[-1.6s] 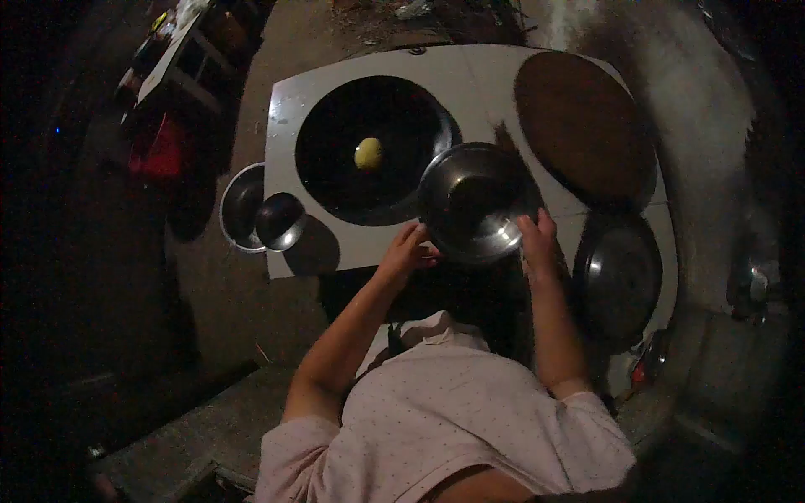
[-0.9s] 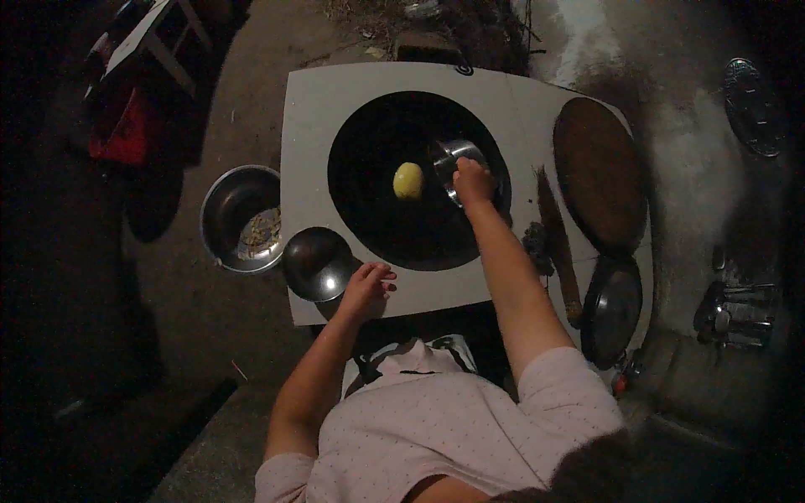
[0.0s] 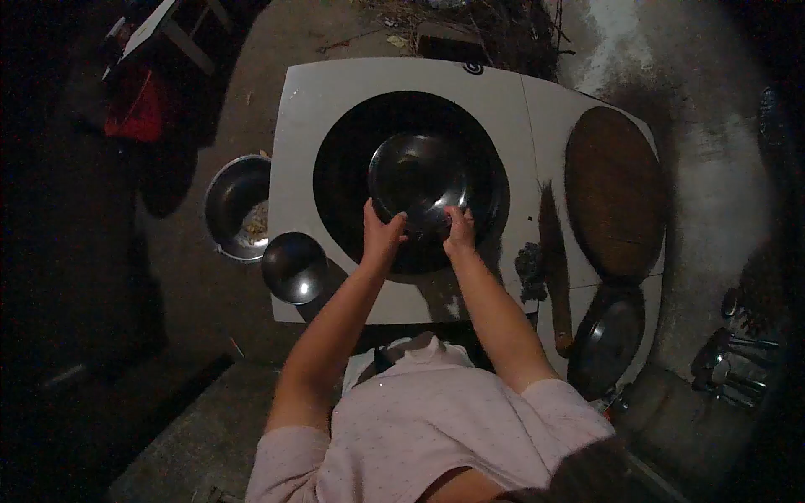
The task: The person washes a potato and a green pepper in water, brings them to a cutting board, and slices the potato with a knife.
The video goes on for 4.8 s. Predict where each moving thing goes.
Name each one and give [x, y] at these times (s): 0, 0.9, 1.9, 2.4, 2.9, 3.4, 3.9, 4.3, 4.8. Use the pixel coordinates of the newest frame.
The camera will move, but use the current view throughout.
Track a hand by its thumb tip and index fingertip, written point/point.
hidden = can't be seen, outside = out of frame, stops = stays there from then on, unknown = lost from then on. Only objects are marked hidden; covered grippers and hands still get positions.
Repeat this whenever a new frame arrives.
large steel mixing bowl: [419, 184] [426, 181] [399, 196] [419, 199] [399, 161] [360, 114] [252, 173] [198, 215] [150, 286]
peeled yellow potato: hidden hidden hidden hidden hidden [396, 186] [419, 191] [422, 201] [420, 178]
left hand: [406, 211]/[377, 198] [393, 194]/[384, 171] [360, 197]/[356, 175] [376, 203]/[377, 192] [371, 178]/[387, 142] [320, 141]/[322, 105] [237, 215]/[232, 213] [201, 260]/[202, 257] [156, 316]/[159, 314]
right hand: [448, 207]/[451, 199] [446, 196]/[436, 175] [422, 220]/[431, 215] [392, 222]/[395, 218] [397, 194]/[392, 177] [390, 178]/[409, 161] [397, 205]/[399, 175] [404, 200]/[428, 185] [409, 166]/[398, 171]

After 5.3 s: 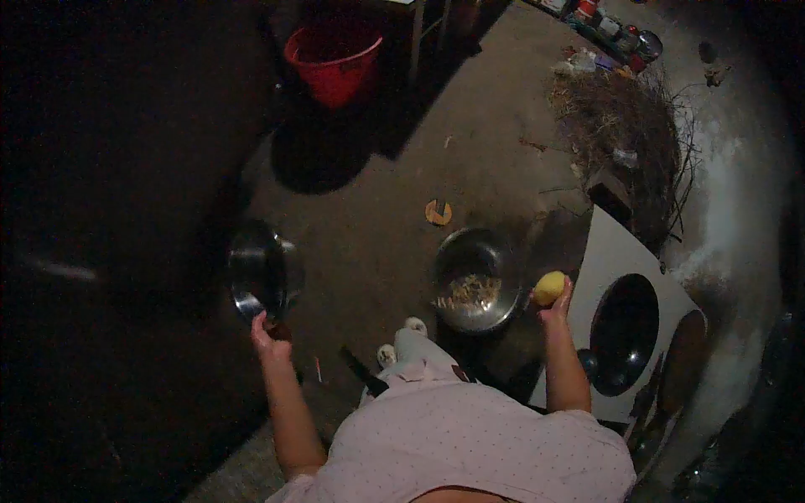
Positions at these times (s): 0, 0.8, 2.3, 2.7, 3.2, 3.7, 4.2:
large steel mixing bowl: [263, 272] [369, 144] outside outside outside stops
peeled yellow potato: [548, 288] [496, 184] hidden [527, 40] outside outside outside
left hand: [275, 323]/[279, 322] [347, 174]/[350, 173] [462, 3]/[459, 5] outside outside outside outside
right hand: [570, 284]/[554, 282] [507, 174]/[496, 175] [521, 67]/[529, 73] [520, 33]/[525, 34] outside outside [429, 1]/outside

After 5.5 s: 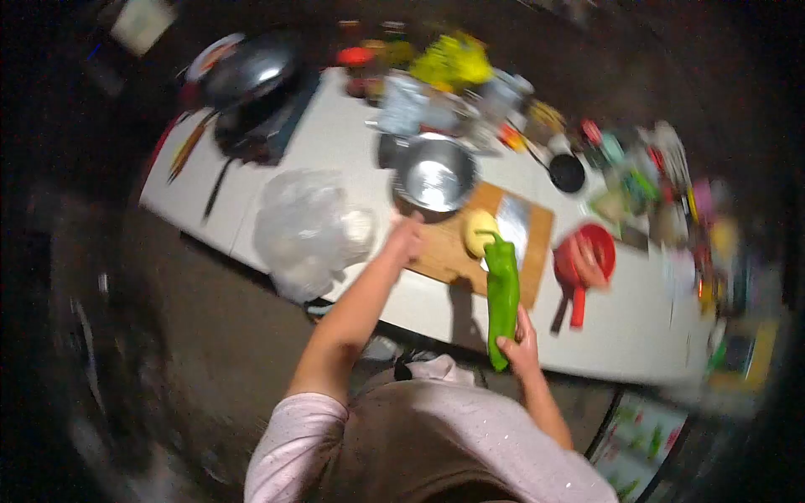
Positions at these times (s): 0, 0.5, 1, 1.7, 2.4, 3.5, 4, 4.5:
large steel mixing bowl: [434, 175] [204, 301] hidden hidden hidden hidden hidden hidden
long green pepper: [502, 297] [174, 363] [117, 364] [88, 336] [77, 322] [84, 341] [81, 339] [82, 334]
left hand: [420, 219]/[426, 225] [166, 356]/[166, 340] [122, 381]/[124, 377] [75, 319]/[76, 321] [75, 323]/[78, 325] [82, 335]/[86, 338] [84, 337]/[86, 338] [84, 330]/[85, 333]
right hand: [498, 338]/[514, 300] [211, 371]/[202, 345] [123, 352]/[128, 346] [75, 307]/[81, 306] [68, 308]/[71, 311] [88, 343]/[90, 345] [79, 341]/[81, 342] [79, 338]/[82, 339]

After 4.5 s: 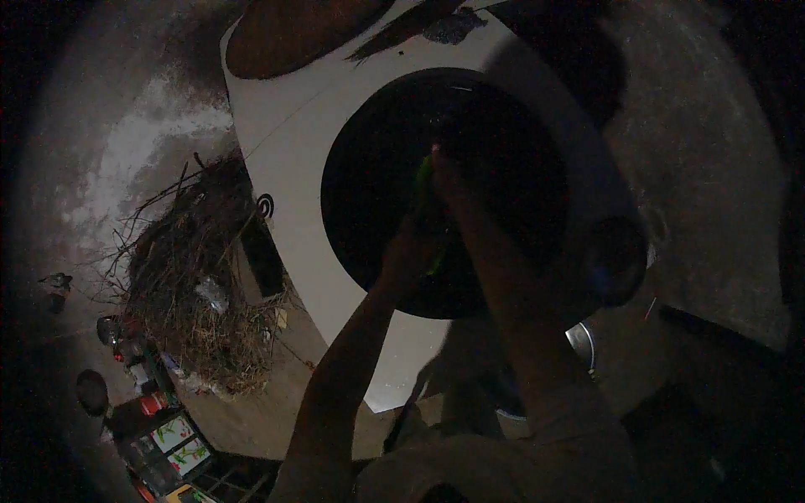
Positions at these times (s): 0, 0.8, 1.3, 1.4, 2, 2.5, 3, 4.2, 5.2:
long green pepper: [425, 201] [425, 185] [404, 190] [390, 188] [383, 199] [397, 201] hidden hidden [381, 191]
left hand: [430, 238]/[423, 225] [423, 207]/[427, 198] [383, 199]/[415, 199] [389, 196]/[415, 200] [394, 203]/[398, 203] [415, 202]/[418, 193] [421, 211]/[416, 199] [419, 211]/[408, 197] [390, 191]/[388, 184]
right hand: [433, 145]/[435, 139] [414, 150]/[407, 153] [419, 182]/[420, 172] [417, 183]/[419, 172] [432, 182]/[434, 172] [439, 189]/[439, 179] [424, 185]/[425, 173] [412, 184]/[413, 174] [427, 176]/[426, 171]

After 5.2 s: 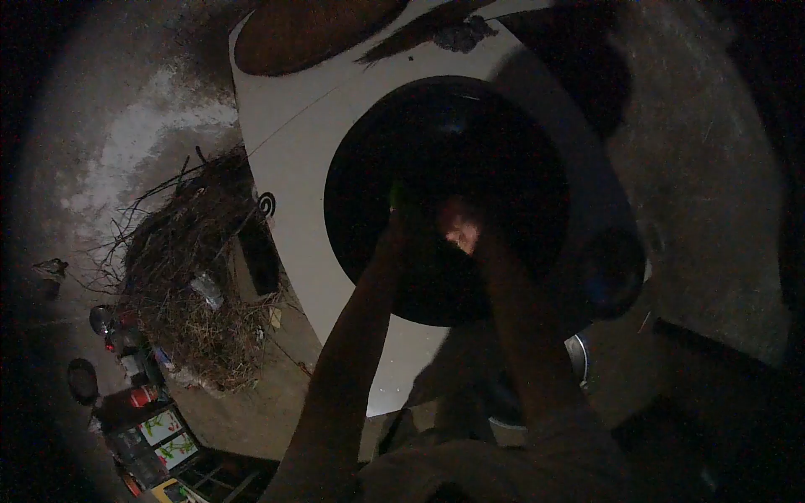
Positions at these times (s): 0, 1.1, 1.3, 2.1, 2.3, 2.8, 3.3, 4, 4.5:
long green pepper: [398, 201] [357, 193] [360, 195] [395, 174] [334, 226] [230, 413] [227, 502] outside outside
left hand: [408, 203]/[404, 194] [386, 190]/[377, 186] [373, 179]/[383, 182] [425, 211]/[389, 187] [340, 260]/[337, 241] [225, 448]/[229, 430] outside outside outside
right hand: [447, 189]/[445, 183] [442, 189]/[440, 184] [411, 203]/[410, 196] [443, 243]/[446, 234] [468, 253]/[475, 242] [290, 373]/[293, 347] outside/[202, 494] [234, 494]/[234, 487] outside

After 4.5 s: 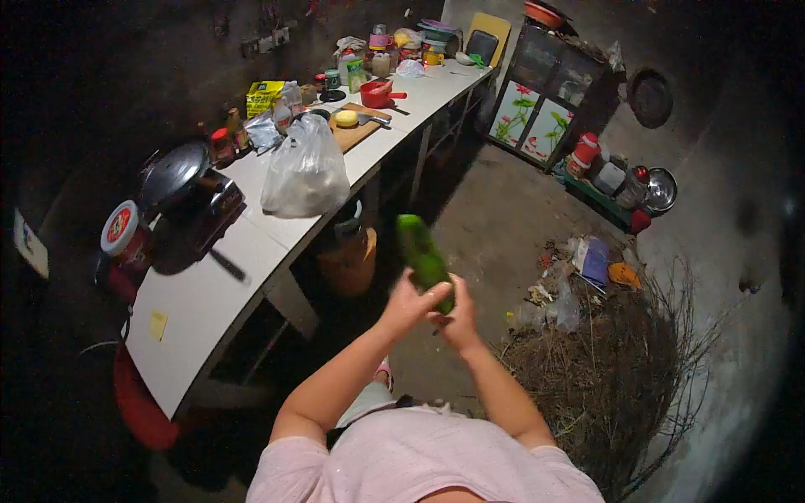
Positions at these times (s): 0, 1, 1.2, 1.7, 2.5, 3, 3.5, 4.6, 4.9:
large steel mixing bowl: [311, 119] [311, 119] [311, 119] [311, 119] [311, 119] [311, 119] [310, 119] [298, 150] [301, 137]
long green pepper: [425, 262] [440, 135] [384, 122] [343, 129] [332, 135] stops
translucent plastic bag with white contents: [304, 172] [304, 172] [304, 172] [304, 172] [278, 195] [271, 206] stops
left hand: [445, 286]/[439, 272] [374, 119]/[371, 126] [335, 124]/[334, 131] [332, 137]/[321, 140] [297, 185]/[290, 177] [313, 130]/[312, 136] [314, 122]/[315, 130] [309, 158]/[312, 161] [310, 146]/[311, 149]
right hand: [423, 310]/[444, 273] [447, 137]/[452, 135] [398, 118]/[399, 114] [357, 120]/[349, 113] [346, 124]/[335, 120] [369, 109]/[368, 105] [375, 115]/[374, 113] stops

